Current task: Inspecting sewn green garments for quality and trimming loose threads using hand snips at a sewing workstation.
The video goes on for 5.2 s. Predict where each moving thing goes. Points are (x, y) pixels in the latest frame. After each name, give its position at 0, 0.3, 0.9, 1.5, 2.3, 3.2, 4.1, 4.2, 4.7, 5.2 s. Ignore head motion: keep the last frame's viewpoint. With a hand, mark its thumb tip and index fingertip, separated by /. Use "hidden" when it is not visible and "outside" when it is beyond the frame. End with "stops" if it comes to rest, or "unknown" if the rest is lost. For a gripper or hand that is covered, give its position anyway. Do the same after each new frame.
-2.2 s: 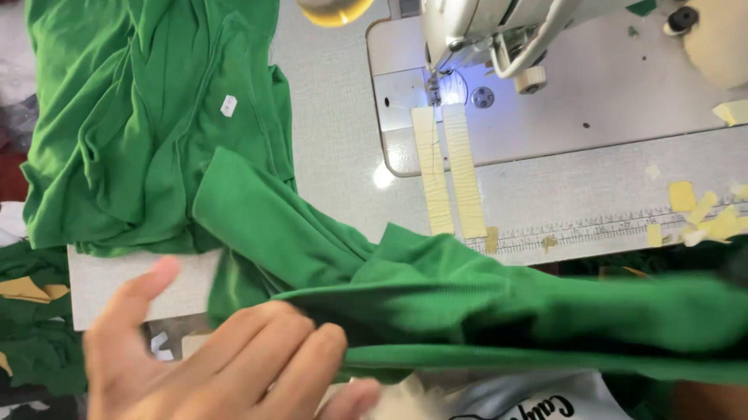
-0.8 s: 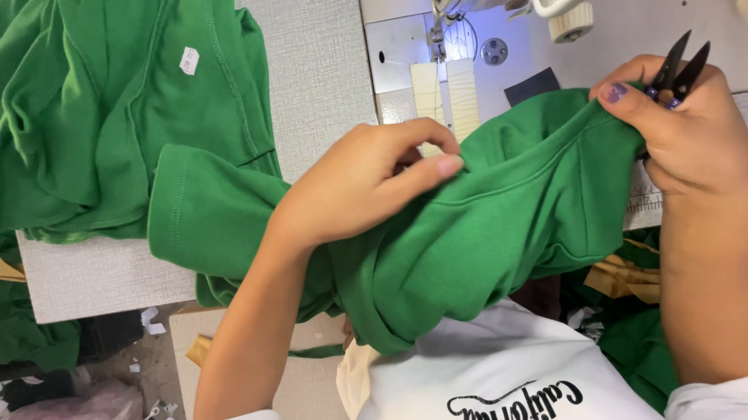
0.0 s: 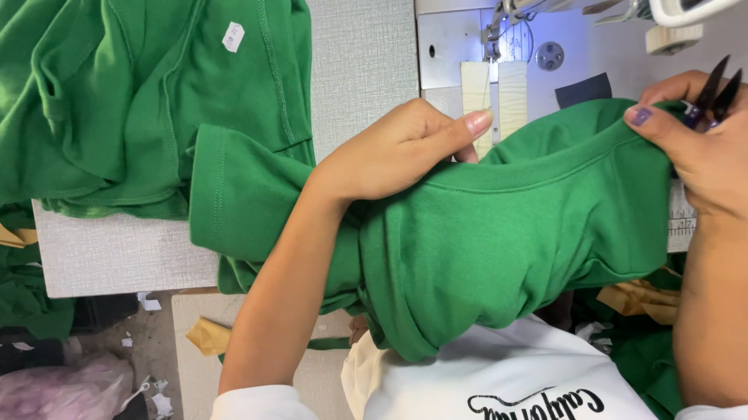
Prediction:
green T-shirt: (450, 233) (449, 232) (457, 227) (452, 219) (438, 223) (440, 224) (562, 186) (565, 189) (446, 224) (444, 214)
purple thread snips: (708, 103) (721, 106) (703, 92) (518, 258) (530, 245) (533, 239) (651, 190) (650, 164) (673, 257) (562, 244)
left hand: (489, 123)/(440, 172) (491, 123)/(426, 172) (478, 178)/(466, 189) (487, 167)/(485, 184) (494, 155)/(511, 146) (503, 162)/(515, 138) (514, 215)/(529, 205) (521, 221)/(542, 205) (520, 171)/(545, 166) (521, 165)/(543, 161)
right hand: (632, 105)/(651, 106) (644, 101)/(660, 101) (670, 121)/(701, 71) (536, 235)/(474, 234) (550, 221)/(483, 222) (559, 217)/(497, 210) (684, 184)/(632, 157) (677, 157)/(640, 136) (715, 251)/(620, 236) (581, 216)/(511, 204)

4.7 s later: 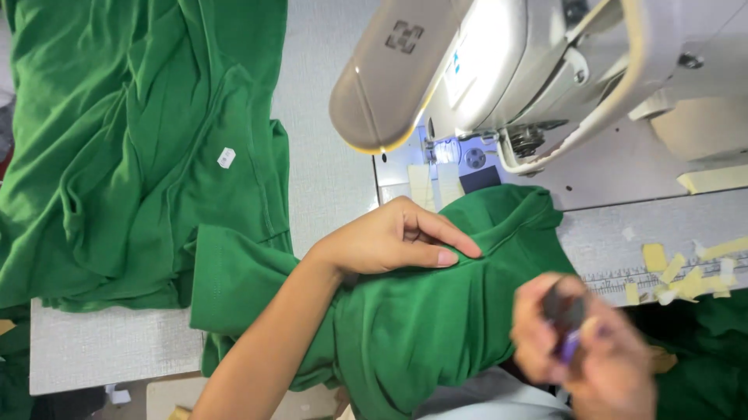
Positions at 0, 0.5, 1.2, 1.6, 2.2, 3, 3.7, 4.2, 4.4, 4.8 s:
green T-shirt: (403, 306) (400, 298) (404, 294) (409, 292) (399, 295) (390, 297) stops
purple thread snips: (566, 327) (500, 316) (536, 310) (535, 307) (502, 324) (506, 318) (509, 311) (504, 307) (506, 306) (490, 334)
left hand: (455, 260)/(475, 254) (454, 256)/(472, 251) (444, 256)/(490, 226) (447, 259)/(490, 245) (451, 255)/(478, 240) (443, 253)/(473, 244) (449, 257)/(478, 254) (448, 257)/(473, 240) (449, 261)/(471, 241) (458, 256)/(462, 232)
right hand: (585, 322)/(533, 309) (509, 292)/(459, 282) (549, 294)/(508, 265) (546, 297)/(527, 264) (513, 302)/(481, 285) (520, 294)/(494, 278) (525, 290)/(505, 275) (507, 284)/(508, 271) (509, 285)/(507, 270) (503, 312)/(487, 296)

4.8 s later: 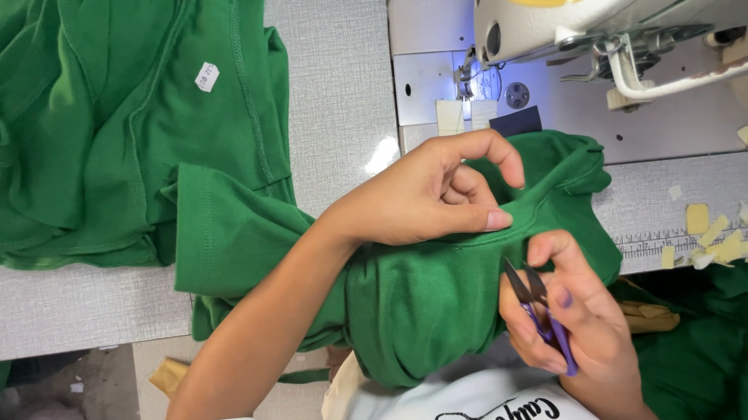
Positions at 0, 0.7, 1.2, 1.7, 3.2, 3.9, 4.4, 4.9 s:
purple thread snips: (538, 312) (537, 296) (533, 288) (536, 286) (566, 282) (552, 294) (586, 286) (552, 298)
left hand: (507, 220)/(511, 190) (504, 232)/(518, 182) (501, 230)/(507, 186) (504, 228)/(514, 191) (511, 229)/(514, 188) (510, 233)/(512, 186) stops
right hand: (558, 289)/(533, 267) (556, 271)/(532, 256) (548, 265)/(540, 250) (541, 254)/(539, 242) (585, 249)/(565, 236) (566, 265)/(544, 251) (606, 264)/(587, 245) (567, 273)/(548, 257)

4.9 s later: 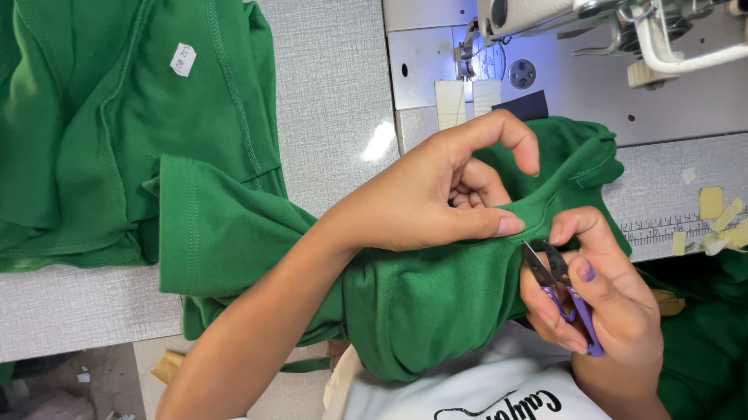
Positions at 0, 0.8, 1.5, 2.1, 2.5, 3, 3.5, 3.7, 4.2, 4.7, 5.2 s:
purple thread snips: (561, 292) (636, 262) (707, 257) (587, 252) (709, 235) (545, 314) (547, 306) (569, 301) (547, 307) (548, 305) (545, 294)
left hand: (521, 227)/(522, 176) (525, 229)/(522, 180) (517, 226)/(523, 180) (515, 238)/(526, 182) (510, 225)/(515, 191) (522, 231)/(525, 198) stops
right hand: (577, 265)/(557, 248) (687, 269)/(656, 229) (662, 203)/(647, 224) (570, 229)/(564, 234) (674, 210)/(674, 200) (569, 281)/(499, 281) (566, 268)/(498, 275) (603, 268)/(529, 264) (569, 270)/(504, 288) (566, 267)/(506, 283) (576, 264)/(524, 274)

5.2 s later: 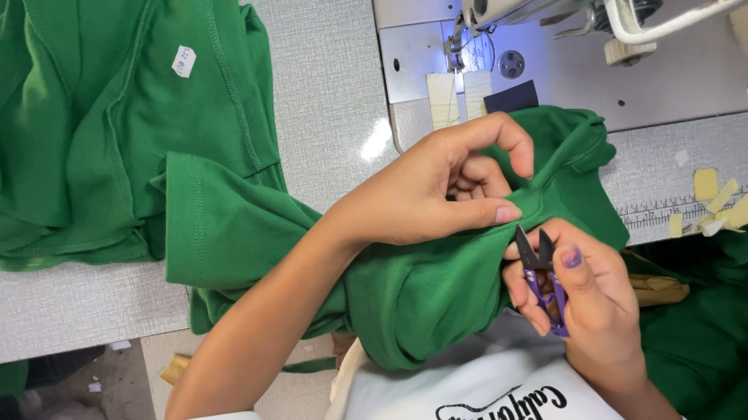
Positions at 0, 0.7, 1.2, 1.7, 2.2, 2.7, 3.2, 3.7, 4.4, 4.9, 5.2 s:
purple thread snips: (541, 275) (538, 287) (540, 283) (538, 276) (549, 296) (539, 288) (542, 285) (541, 286) (543, 273) (578, 305) (545, 282)
left hand: (517, 211)/(515, 178) (516, 210)/(510, 173) (516, 211)/(508, 171) (517, 209)/(511, 172) (509, 228)/(515, 177) (507, 228)/(510, 175) (508, 226)/(510, 174) (506, 225)/(508, 172) (514, 218)/(508, 166) (511, 221)/(505, 167) (511, 224)/(506, 167)
right hand: (569, 243)/(520, 258) (558, 256)/(504, 271) (562, 246)/(508, 265) (562, 239)/(512, 256) (572, 261)/(516, 273) (557, 253)/(506, 271) (562, 250)/(511, 267) (561, 250)/(510, 267) (568, 245)/(522, 263) (606, 280)/(562, 277) (564, 253)/(516, 266)

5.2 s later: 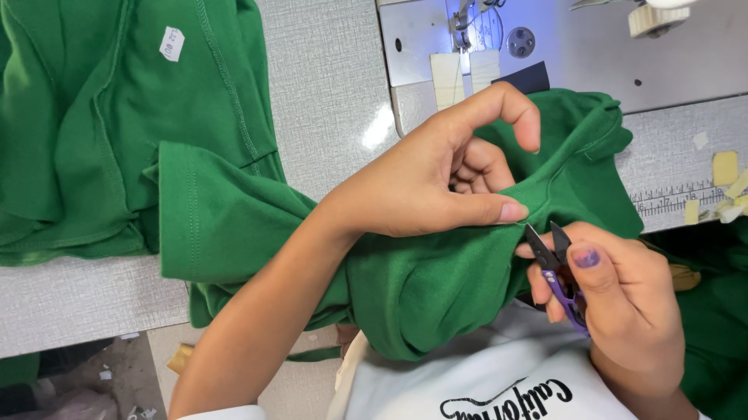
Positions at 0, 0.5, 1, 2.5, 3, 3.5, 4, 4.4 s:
purple thread snips: (557, 274) (553, 272) (555, 262) (552, 272) (551, 269) (629, 284) (542, 277) (543, 278)
left hand: (525, 214)/(520, 152) (524, 211)/(520, 149) (528, 197)/(519, 144) (525, 207)/(519, 148) (527, 207)/(522, 153) (521, 199)/(510, 152) (508, 219)/(520, 159) (510, 216)/(516, 156)
right hand: (580, 244)/(526, 257) (575, 240)/(524, 256) (583, 230)/(536, 252) (574, 240)/(527, 255) (574, 239)/(531, 252) (680, 257)/(607, 250) (560, 249)/(515, 267) (562, 244)/(515, 261)

